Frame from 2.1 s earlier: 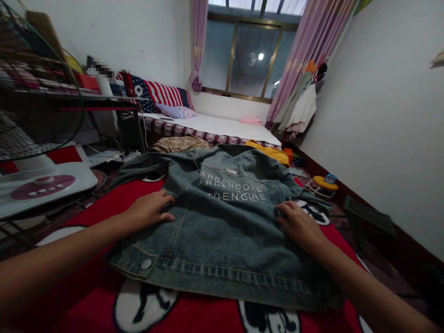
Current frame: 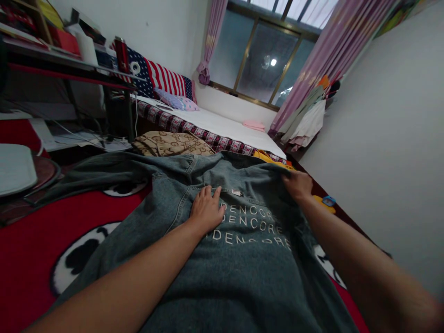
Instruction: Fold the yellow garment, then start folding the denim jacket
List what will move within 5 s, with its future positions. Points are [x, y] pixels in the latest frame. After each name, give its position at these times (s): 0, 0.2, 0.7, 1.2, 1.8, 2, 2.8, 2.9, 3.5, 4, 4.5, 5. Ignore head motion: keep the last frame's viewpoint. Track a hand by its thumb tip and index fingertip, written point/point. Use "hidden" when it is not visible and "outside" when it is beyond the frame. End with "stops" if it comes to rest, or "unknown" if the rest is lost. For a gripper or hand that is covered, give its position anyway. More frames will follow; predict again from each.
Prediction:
blue denim jacket: [229, 236] [230, 236] [224, 239] [220, 238] [220, 237] [221, 238] [218, 258] [216, 256] [215, 251] [221, 247] [224, 246] [232, 247]
left hand: [225, 204]/[220, 187] [228, 206]/[225, 185] [230, 208]/[224, 188] [230, 208]/[224, 188] [225, 201]/[217, 183] [225, 200]/[217, 183] [192, 206]/[190, 187] [183, 201]/[178, 188] [158, 180]/[155, 177] [220, 206]/[221, 191] [223, 204]/[219, 192] [234, 212]/[223, 197]
right hand: [284, 176]/[289, 174] [296, 175]/[300, 175] [233, 175]/[238, 168] [217, 171]/[218, 166] [210, 177]/[209, 170] [227, 200]/[227, 185] [287, 228]/[298, 224] [287, 228]/[296, 227] [289, 218]/[291, 217] [267, 211]/[268, 203] [265, 213]/[270, 206] [279, 227]/[272, 221]

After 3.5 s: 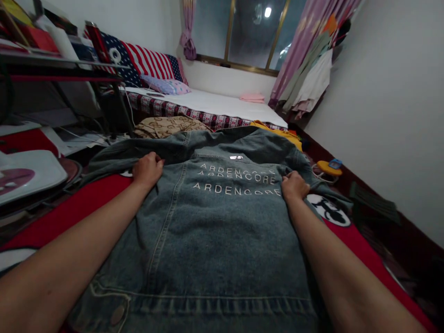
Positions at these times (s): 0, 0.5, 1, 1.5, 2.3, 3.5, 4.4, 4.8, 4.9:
blue denim jacket: [222, 211] [226, 208] [230, 207] [235, 206] [235, 211] [235, 194] [225, 201] stops
left hand: [162, 160]/[159, 159] [219, 174]/[220, 163] [223, 173]/[219, 164] [232, 177]/[222, 167] [228, 194]/[224, 179] [190, 166]/[197, 163] [200, 173]/[206, 174] stops
right hand: [285, 177]/[288, 176] [263, 174]/[265, 168] [263, 176]/[267, 170] [273, 182]/[269, 181] [265, 289]/[250, 252] [292, 186]/[291, 179] [248, 311]/[232, 298] outside/[209, 327] outside/[200, 308]

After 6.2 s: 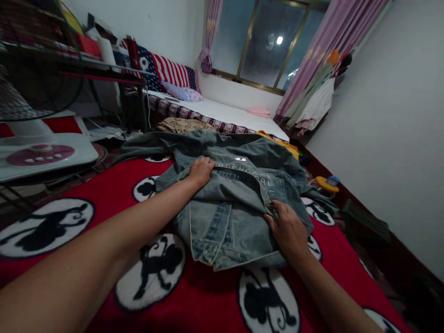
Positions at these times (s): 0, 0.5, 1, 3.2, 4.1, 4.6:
blue denim jacket: [232, 190] [233, 193] [235, 206] [226, 200] [234, 215] [236, 204]
left hand: [207, 169]/[214, 168] [173, 182]/[189, 178] [165, 211]/[178, 199] [147, 132]/[143, 120] [164, 185]/[162, 180] [148, 205]/[155, 197]
right hand: [268, 214]/[271, 202] [308, 228]/[295, 210] [331, 286]/[318, 273] [236, 187]/[233, 186] [226, 186]/[222, 181] [231, 172]/[228, 165]

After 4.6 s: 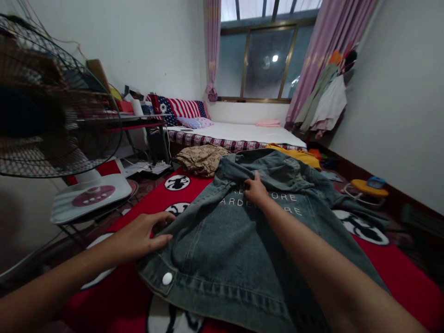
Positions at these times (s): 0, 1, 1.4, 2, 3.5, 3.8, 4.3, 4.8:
blue denim jacket: [257, 227] [282, 216] [274, 201] [266, 200] [272, 212] [278, 224] [277, 222] [275, 216]
left hand: [173, 236]/[178, 226] [262, 221]/[255, 199] [264, 221]/[257, 205] [265, 222]/[259, 204] [263, 224]/[263, 209] [261, 221]/[260, 209] [245, 206]/[253, 204] [255, 200]/[257, 188]
right hand: [247, 191]/[244, 184] [263, 178]/[266, 178] [241, 154]/[246, 147] [245, 137]/[243, 139] [243, 168]/[239, 162] [262, 200]/[251, 188] [262, 259]/[237, 249] [267, 247]/[256, 252]

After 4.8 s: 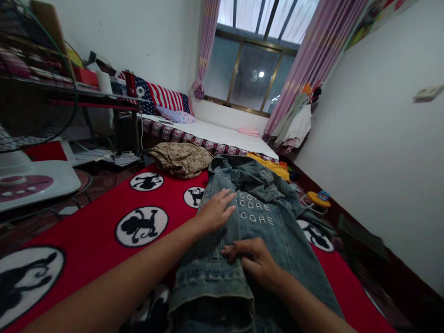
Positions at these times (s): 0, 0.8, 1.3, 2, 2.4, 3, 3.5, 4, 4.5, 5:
blue denim jacket: [251, 227] [252, 225] [252, 233] [248, 238] [251, 233] [249, 229] [250, 226] [249, 220] [248, 221] [249, 225]
left hand: [233, 209]/[235, 196] [234, 223]/[234, 209] [234, 223]/[234, 210] [215, 193]/[216, 188] [225, 204]/[220, 193] [220, 199]/[221, 192] [216, 209]/[220, 212] [214, 164]/[213, 161] [222, 160]/[223, 153] [231, 178]/[231, 173]
right hand: [241, 260]/[230, 266] [264, 189]/[270, 183] [317, 173]/[322, 178] [306, 186]/[319, 178] [249, 293]/[240, 264] [266, 255]/[253, 239] [221, 200]/[222, 186] [216, 208]/[211, 212] [217, 206]/[216, 200] [219, 205]/[223, 193]

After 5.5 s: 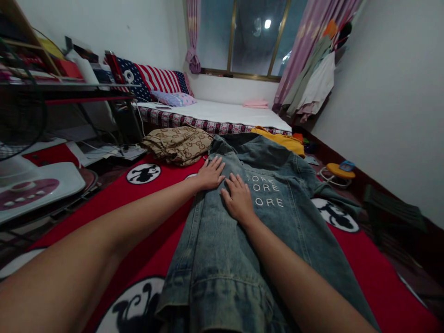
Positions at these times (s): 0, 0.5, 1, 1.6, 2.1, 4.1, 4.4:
blue denim jacket: [253, 215] [255, 221] [254, 217] [254, 215] [254, 212] [227, 220] [220, 215]
left hand: [224, 177]/[226, 166] [222, 265]/[214, 284] [236, 194]/[231, 180] [240, 200]/[237, 183] [241, 201]/[237, 183] [195, 132]/[196, 142] [220, 166]/[214, 173]
right hand: [223, 190]/[224, 180] [247, 185]/[243, 181] [251, 195]/[251, 185] [328, 185]/[332, 177] [324, 193]/[326, 194] [236, 218]/[234, 195] [219, 229]/[216, 207]

